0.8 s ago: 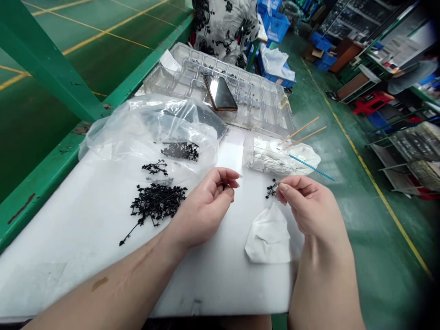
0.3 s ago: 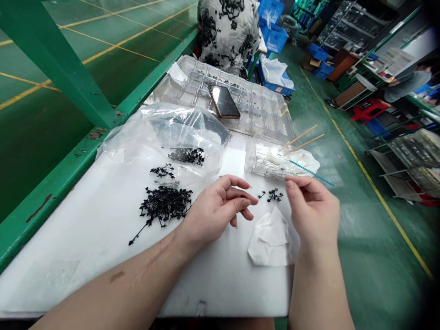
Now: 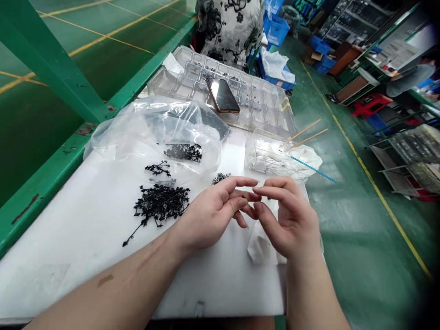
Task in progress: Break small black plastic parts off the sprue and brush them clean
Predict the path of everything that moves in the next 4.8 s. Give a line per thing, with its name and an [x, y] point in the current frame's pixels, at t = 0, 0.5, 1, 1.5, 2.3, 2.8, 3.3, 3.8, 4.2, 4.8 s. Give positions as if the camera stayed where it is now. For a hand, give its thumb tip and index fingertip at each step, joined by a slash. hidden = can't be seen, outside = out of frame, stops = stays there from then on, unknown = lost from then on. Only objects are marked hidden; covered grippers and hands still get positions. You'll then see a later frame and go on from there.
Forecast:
thin blue-handled brush: [313, 169] [313, 169] [313, 169] [313, 169] [316, 169] [322, 166] [331, 169] [308, 186] stops
small black plastic part: hidden hidden [254, 206] [256, 207] [250, 197] [250, 197] [248, 195] [245, 187] [248, 190] [249, 192]
left hand: [248, 199]/[259, 186] [254, 206]/[259, 184] [258, 209]/[255, 215] [254, 211]/[256, 221] [246, 198]/[244, 206] [248, 199]/[245, 207] [246, 197]/[245, 205] [241, 192]/[242, 197] [241, 195]/[245, 200] [242, 198]/[246, 202]
right hand: [256, 205]/[253, 193] [253, 209]/[249, 207] [258, 207]/[253, 204] [258, 206]/[260, 208] [340, 178]/[333, 182] [351, 171]/[341, 178] [369, 176]/[358, 180] [364, 180]/[350, 182] [367, 180]/[349, 185] [363, 179]/[346, 184]

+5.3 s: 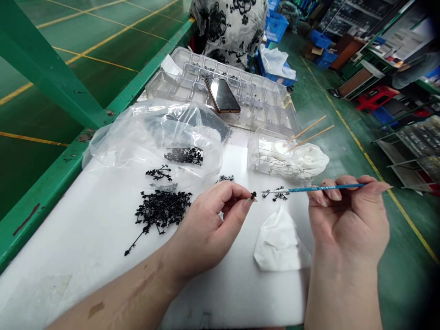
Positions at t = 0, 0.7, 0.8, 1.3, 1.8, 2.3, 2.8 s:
thin blue-handled brush: [320, 188] [319, 187] [321, 188] [318, 188] [335, 173] [322, 167] [327, 167]
small black plastic part: [254, 194] [255, 196] [254, 196] [255, 197] [256, 197] [253, 195] [218, 165]
left hand: [246, 200]/[251, 206] [247, 203]/[251, 209] [247, 202]/[251, 209] [249, 203]/[252, 209] [247, 202]/[251, 210] [252, 200]/[250, 206] [217, 171]/[218, 171]
right hand: [388, 181]/[365, 183] [387, 180]/[365, 182] [387, 181]/[364, 183] [382, 179]/[361, 182] [396, 175]/[374, 180] [354, 170]/[342, 180] [258, 192]/[255, 189]

